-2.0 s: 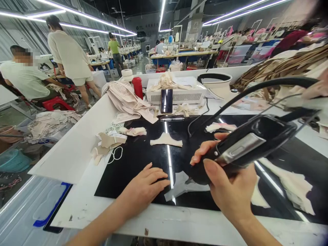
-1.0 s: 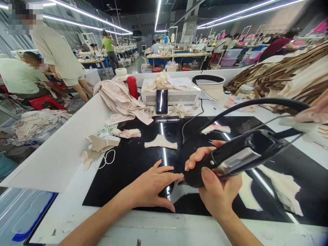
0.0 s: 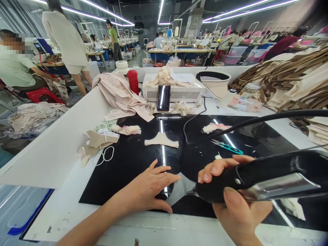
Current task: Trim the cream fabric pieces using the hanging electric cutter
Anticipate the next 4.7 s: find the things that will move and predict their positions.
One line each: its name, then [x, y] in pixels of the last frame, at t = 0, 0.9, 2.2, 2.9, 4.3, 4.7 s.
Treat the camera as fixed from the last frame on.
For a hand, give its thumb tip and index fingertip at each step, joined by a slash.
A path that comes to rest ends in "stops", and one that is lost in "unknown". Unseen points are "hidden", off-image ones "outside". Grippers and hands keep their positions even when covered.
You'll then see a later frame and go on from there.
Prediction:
black electric cutter: [264, 178] [245, 172] [239, 182] [286, 170] [285, 174] [262, 167]
sheer fabric piece: [182, 187] [179, 198] [176, 188] [179, 176] [179, 179] [174, 177]
left hand: [173, 213]/[181, 180] [177, 229]/[183, 185] [174, 214]/[184, 181] [153, 164]/[165, 163] [184, 210]/[188, 182] [178, 210]/[182, 180]
right hand: [223, 182]/[234, 159] [204, 178]/[215, 156] [203, 193]/[208, 165] [239, 173]/[249, 154] [237, 178]/[243, 159] [222, 173]/[230, 154]

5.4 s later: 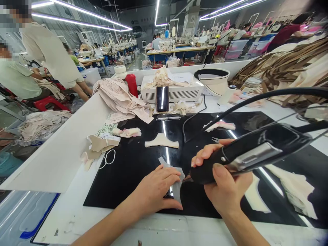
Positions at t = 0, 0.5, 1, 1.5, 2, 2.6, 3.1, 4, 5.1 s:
black electric cutter: [247, 153] [242, 156] [245, 163] [244, 165] [255, 181] [285, 165] [271, 175] [264, 164] [272, 182]
sheer fabric piece: [176, 179] [177, 178] [177, 178] [177, 178] [177, 180] [186, 190] [185, 191] [188, 187] [187, 186]
left hand: [184, 215]/[181, 185] [184, 214]/[180, 186] [184, 215]/[183, 186] [183, 214]/[184, 184] [183, 215]/[185, 186] [182, 207]/[182, 197] [181, 207]/[187, 203] [181, 202]/[188, 192] [180, 211]/[189, 196]
right hand: [211, 160]/[220, 144] [205, 160]/[217, 147] [208, 171]/[215, 152] [207, 172]/[214, 155] [215, 191]/[218, 166] [242, 171]/[251, 152] [224, 186]/[229, 162] [223, 172]/[233, 154] [226, 191]/[231, 164]

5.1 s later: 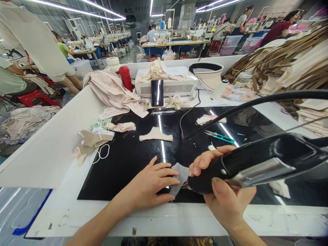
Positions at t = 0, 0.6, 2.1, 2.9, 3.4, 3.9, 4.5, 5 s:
black electric cutter: [254, 165] [250, 177] [261, 145] [264, 138] [263, 138] [273, 126] stops
sheer fabric piece: [179, 176] [178, 176] [181, 176] [182, 175] [177, 176] [178, 179] [159, 151] [156, 133]
left hand: [173, 199]/[181, 186] [173, 200]/[181, 186] [176, 192]/[185, 174] [176, 192]/[184, 174] [169, 170]/[173, 160] [167, 170]/[170, 173] [158, 148]/[156, 144] [150, 133]/[151, 131]
right hand: [213, 176]/[219, 151] [207, 188]/[211, 160] [225, 150]/[236, 137] [232, 142]/[245, 131] [231, 143]/[242, 134] [203, 175]/[194, 171] [167, 145]/[166, 150] [160, 129]/[159, 133]

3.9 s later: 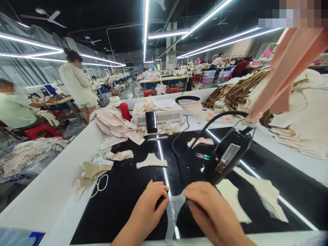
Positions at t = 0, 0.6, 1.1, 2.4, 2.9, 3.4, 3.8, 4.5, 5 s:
sheer fabric piece: [174, 207] [155, 178] [153, 159] hidden hidden hidden hidden hidden hidden
left hand: [165, 199]/[168, 202] [154, 175]/[153, 171] [148, 159]/[148, 157] unknown
right hand: [192, 199]/[182, 195] [162, 171]/[162, 176] [156, 155]/[156, 159] unknown

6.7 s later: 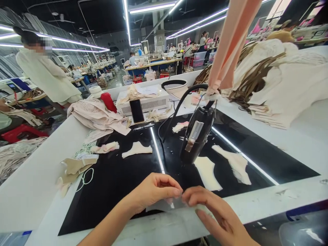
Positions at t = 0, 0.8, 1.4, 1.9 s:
sheer fabric piece: [164, 203] [154, 194] [166, 203] [160, 196]
left hand: [185, 193]/[182, 194] [154, 178]/[148, 183] [158, 187]/[155, 191] [153, 179]/[155, 188]
right hand: [197, 206]/[188, 206] [169, 199]/[171, 206] [176, 188]/[167, 194] [165, 191]/[164, 197]

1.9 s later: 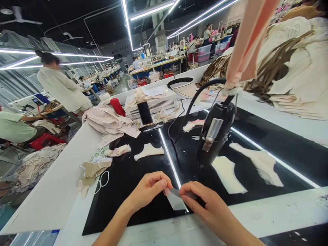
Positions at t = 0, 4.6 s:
sheer fabric piece: [176, 199] [172, 179]
left hand: [169, 181]/[171, 191] [180, 213]/[177, 215]

